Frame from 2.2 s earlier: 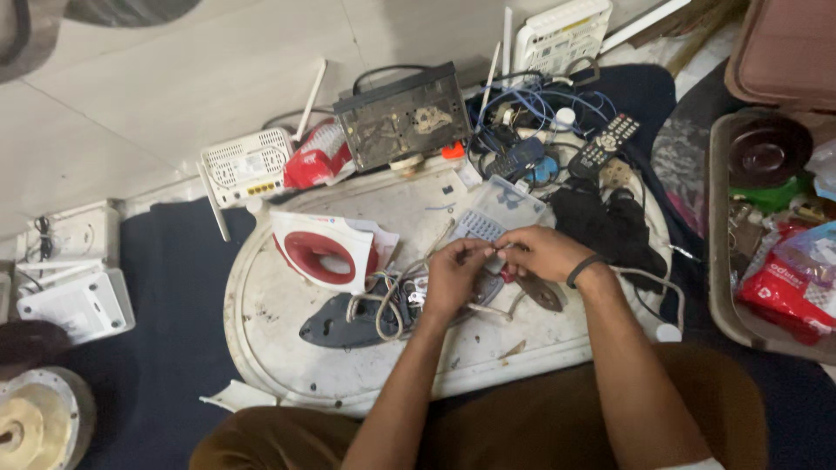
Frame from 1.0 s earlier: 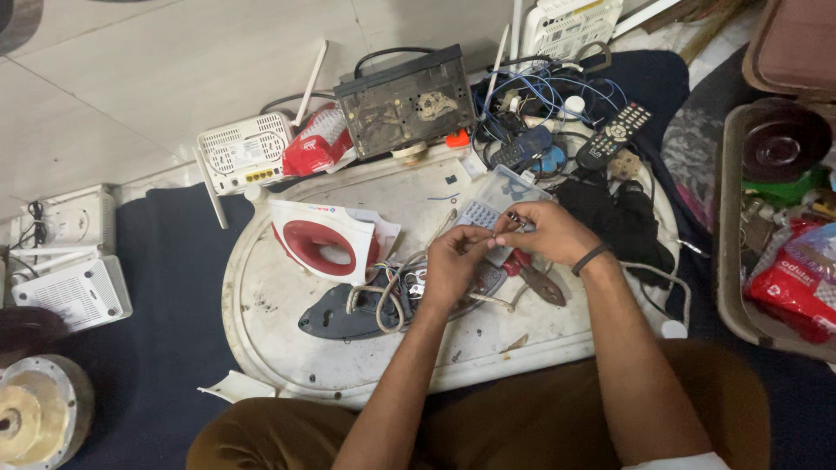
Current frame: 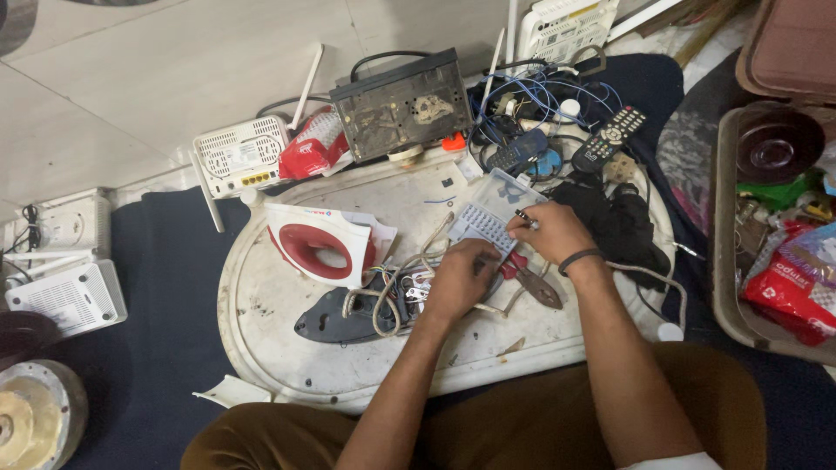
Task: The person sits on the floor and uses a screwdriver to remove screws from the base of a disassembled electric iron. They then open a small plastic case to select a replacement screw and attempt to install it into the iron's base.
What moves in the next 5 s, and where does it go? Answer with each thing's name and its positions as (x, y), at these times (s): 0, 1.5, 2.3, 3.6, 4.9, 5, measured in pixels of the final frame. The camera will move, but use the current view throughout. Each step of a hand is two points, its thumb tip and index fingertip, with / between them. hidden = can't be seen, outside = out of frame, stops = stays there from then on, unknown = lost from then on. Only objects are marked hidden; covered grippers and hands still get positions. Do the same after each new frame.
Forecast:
green-handled screwdriver: (528, 219) (522, 221) (528, 219) (521, 224) (509, 223) (510, 223)
left hand: (494, 266)/(495, 255) (493, 270)/(494, 261) (470, 261)/(471, 249) (472, 265)/(468, 251) (481, 268)/(464, 246) (482, 268)/(463, 246)
right hand: (514, 234)/(513, 226) (510, 234)/(511, 228) (510, 225)/(515, 216) (507, 232)/(513, 226) (496, 228)/(498, 216) (496, 228)/(499, 216)

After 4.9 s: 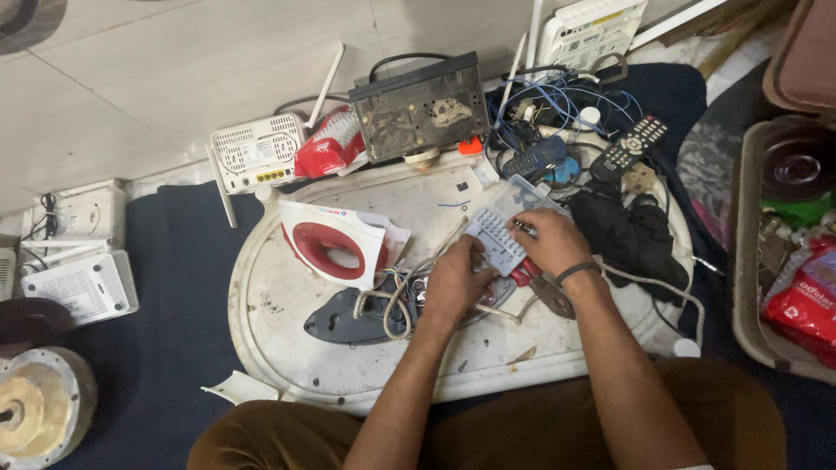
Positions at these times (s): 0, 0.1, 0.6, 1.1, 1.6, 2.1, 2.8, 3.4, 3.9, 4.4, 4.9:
right hand: (512, 233)/(514, 221) (512, 234)/(515, 222) (513, 234)/(516, 223) (511, 234)/(518, 223) (512, 247)/(517, 240) (512, 241)/(517, 232) (513, 242)/(514, 235) (512, 234)/(518, 228) (514, 232)/(521, 224) (511, 243)/(514, 233) (507, 243)/(514, 235)

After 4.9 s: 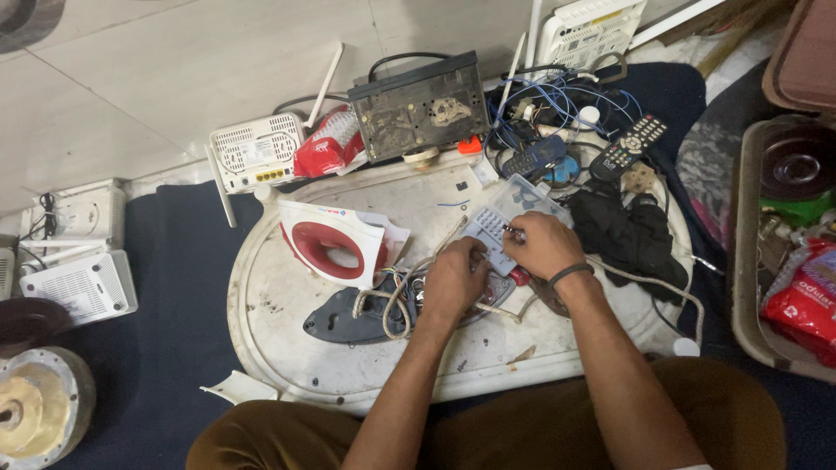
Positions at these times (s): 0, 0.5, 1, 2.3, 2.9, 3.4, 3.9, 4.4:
green-handled screwdriver: (516, 235) (523, 228) (514, 239) (481, 269) (452, 268) (453, 270) (456, 270) (462, 271)
left hand: (487, 265)/(480, 249) (487, 266)/(480, 249) (487, 267)/(480, 251) (442, 274)/(444, 262) (433, 264)/(434, 257) (436, 262)/(441, 257) stops
right hand: (506, 241)/(513, 233) (509, 235)/(518, 229) (504, 243)/(510, 233) (467, 277)/(456, 253) (455, 277)/(454, 260) (451, 276)/(452, 259) (453, 276)/(457, 261) (454, 276)/(464, 260)

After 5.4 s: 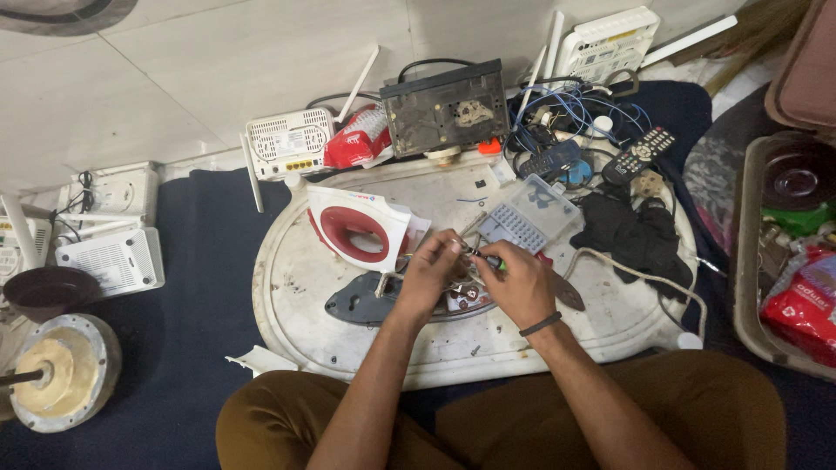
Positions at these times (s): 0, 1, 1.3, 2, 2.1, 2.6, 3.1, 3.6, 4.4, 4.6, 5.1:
green-handled screwdriver: (489, 260) (523, 241) (546, 233) (535, 236) (536, 237) (551, 231) (537, 230) (547, 234) (546, 232) (540, 231) (526, 236)
left hand: (458, 245)/(463, 243) (482, 264)/(479, 251) (490, 282)/(491, 270) (499, 276)/(504, 265) (502, 274)/(507, 263) (511, 279)/(518, 258) (504, 281)/(524, 261) (505, 284)/(524, 269) (505, 284)/(524, 270) (504, 286)/(523, 271) (505, 287)/(520, 276)
right hand: (476, 259)/(486, 252) (504, 242)/(511, 233) (532, 235)/(539, 227) (527, 234)/(534, 230) (527, 235)/(533, 230) (538, 226)/(539, 221) (522, 234)/(534, 225) (524, 242)/(534, 229) (523, 244)/(533, 230) (526, 230)/(533, 220) (518, 236)/(519, 226)

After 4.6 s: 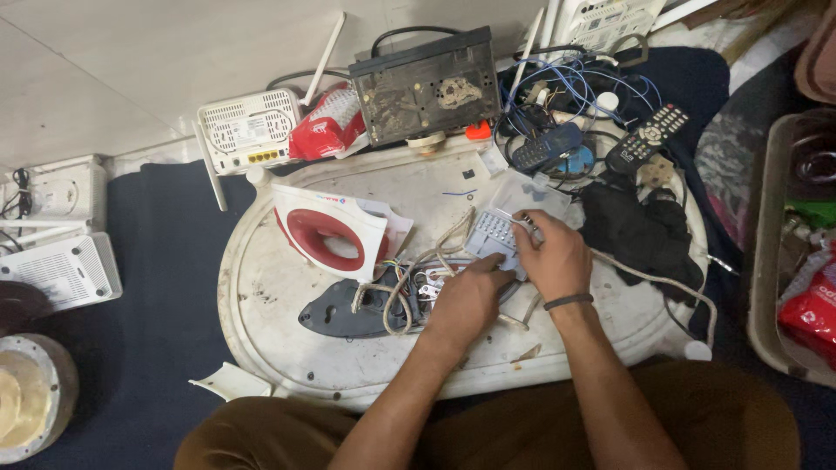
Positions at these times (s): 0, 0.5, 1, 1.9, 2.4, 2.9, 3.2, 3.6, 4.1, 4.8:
green-handled screwdriver: (530, 228) (515, 234) (527, 231) (541, 230) (552, 230) (545, 237) (541, 237) (543, 227) (517, 252) (473, 272)
clear plastic screwdriver bit case: (519, 218) (516, 220) (519, 222) (519, 228) (518, 229) (516, 230) (517, 230) (515, 229) (520, 235) (520, 235)
left hand: (490, 291)/(511, 274) (492, 292)/(508, 279) (492, 295)/(516, 278) (494, 287)/(501, 273) (494, 286)/(501, 271) (494, 282)/(498, 267) (493, 284)/(496, 266) (501, 282)/(501, 261) (485, 267)/(488, 266) (445, 262)/(451, 257)
right hand: (515, 228)/(523, 216) (507, 234)/(508, 222) (513, 228)/(514, 221) (522, 237)/(523, 228) (542, 242)/(537, 232) (533, 249)/(532, 237) (527, 248)/(531, 240) (533, 229)/(539, 221) (496, 260)/(495, 260) (469, 290)/(459, 265)

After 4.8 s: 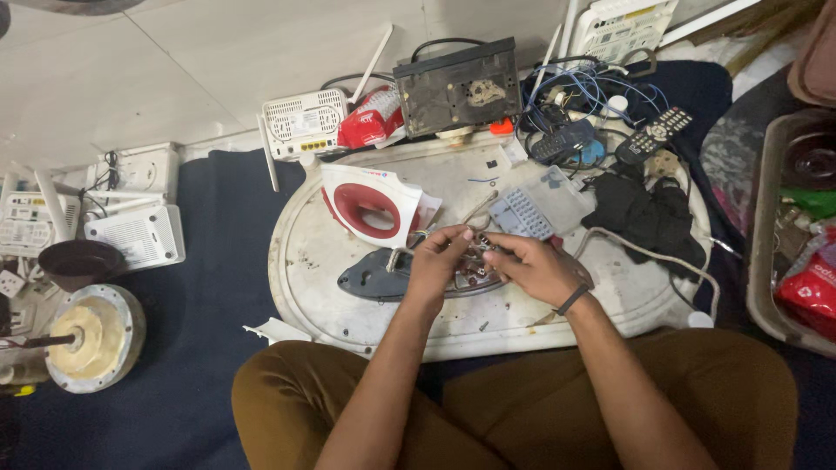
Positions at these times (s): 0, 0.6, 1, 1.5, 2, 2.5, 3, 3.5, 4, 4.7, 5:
green-handled screwdriver: (492, 245) (494, 242) (495, 243) (502, 245) (498, 244) (509, 226) (480, 243) (472, 244) (458, 246) (455, 245) (447, 250)
left hand: (467, 234)/(472, 231) (471, 230)/(478, 230) (472, 232)/(477, 230) (476, 233)/(480, 231) (473, 227)/(475, 230) (450, 222)/(454, 231) (439, 251)/(443, 242) (442, 251)/(445, 244) (444, 260)/(446, 248) (449, 262)/(448, 250) (449, 257)/(442, 257)
right hand: (488, 260)/(480, 240) (487, 253)/(479, 238) (489, 255)/(483, 241) (488, 254)/(489, 237) (487, 254)/(494, 241) (503, 231)/(508, 220) (467, 250)/(478, 236) (459, 252)/(474, 237) (444, 254)/(463, 240) (443, 253)/(453, 241) (448, 216)/(437, 249)

